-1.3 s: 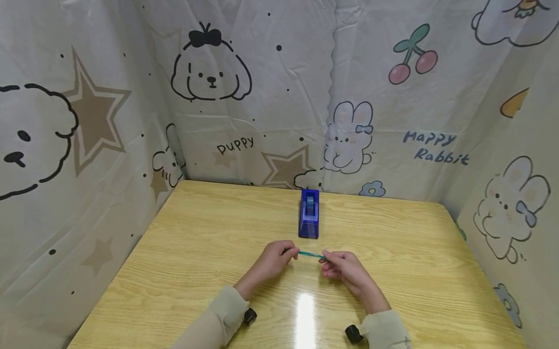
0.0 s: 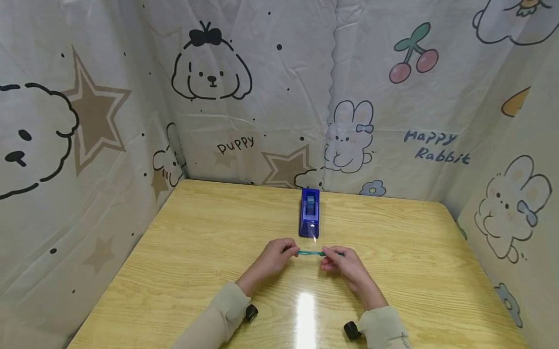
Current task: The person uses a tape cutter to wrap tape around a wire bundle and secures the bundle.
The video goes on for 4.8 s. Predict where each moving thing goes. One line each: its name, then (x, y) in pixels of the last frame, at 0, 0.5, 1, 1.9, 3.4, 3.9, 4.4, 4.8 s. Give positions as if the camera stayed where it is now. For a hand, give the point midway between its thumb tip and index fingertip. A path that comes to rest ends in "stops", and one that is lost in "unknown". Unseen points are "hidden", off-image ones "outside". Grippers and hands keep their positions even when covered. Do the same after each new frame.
left hand: (297, 250) (298, 249) (297, 248) (296, 244) (293, 240) stops

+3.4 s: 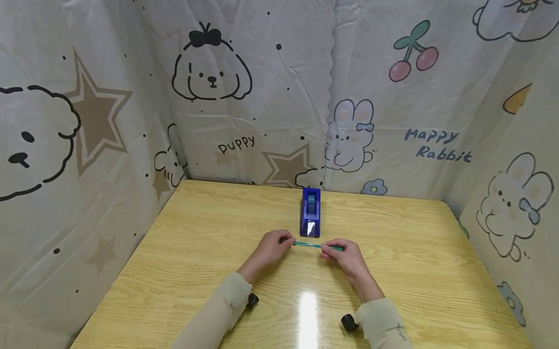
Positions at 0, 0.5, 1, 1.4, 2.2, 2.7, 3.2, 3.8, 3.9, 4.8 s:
right hand: (320, 244) (321, 242) (322, 241) (319, 238) (318, 238) (318, 239) (319, 236) stops

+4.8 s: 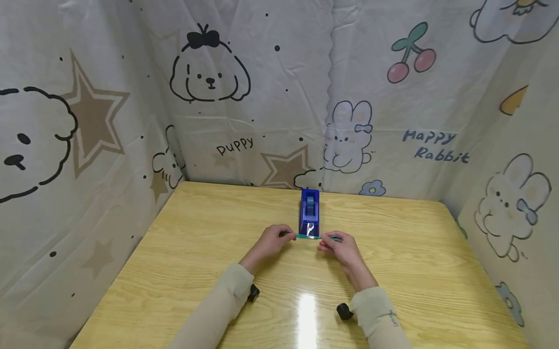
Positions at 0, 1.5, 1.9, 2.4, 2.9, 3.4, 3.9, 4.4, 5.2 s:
left hand: (294, 235) (293, 231) (293, 230) (293, 228) (293, 228) (305, 223) stops
right hand: (320, 234) (323, 230) (322, 232) (322, 232) (322, 231) (322, 231) (323, 230) (321, 230) (310, 223)

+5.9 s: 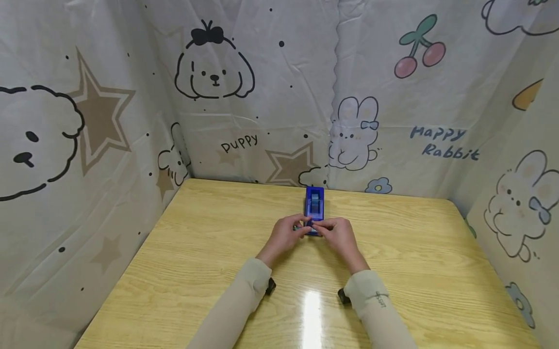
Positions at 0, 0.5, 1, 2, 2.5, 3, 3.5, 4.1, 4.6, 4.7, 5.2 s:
left hand: (310, 221) (310, 221) (310, 222) (310, 222) (309, 219) (300, 231) (299, 233) stops
right hand: (312, 224) (312, 224) (313, 227) (312, 227) (312, 226) (312, 225) (312, 233) (311, 234) stops

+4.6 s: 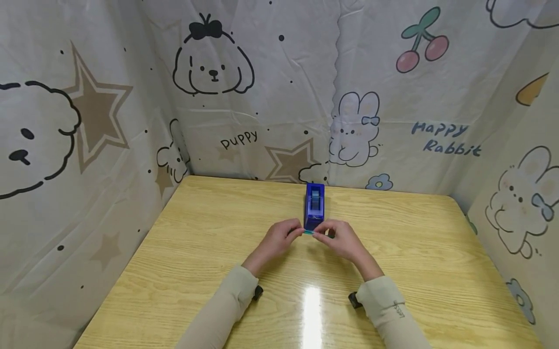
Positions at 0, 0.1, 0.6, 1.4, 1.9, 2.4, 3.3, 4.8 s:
right hand: (312, 233) (312, 233) (312, 235) (313, 234) (314, 235) (320, 235) (325, 235) (328, 233)

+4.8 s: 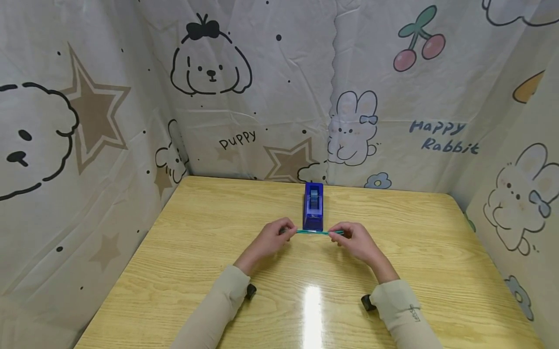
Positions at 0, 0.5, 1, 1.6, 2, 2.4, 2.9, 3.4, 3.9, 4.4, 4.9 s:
green wire bundle: (312, 232) (311, 234) (310, 236) (308, 239) (309, 240) (308, 241) stops
left hand: (295, 230) (292, 231) (290, 233) (289, 237) (289, 237) (288, 239) stops
right hand: (327, 232) (327, 234) (326, 237) (325, 241) (325, 242) (324, 244) (325, 246) stops

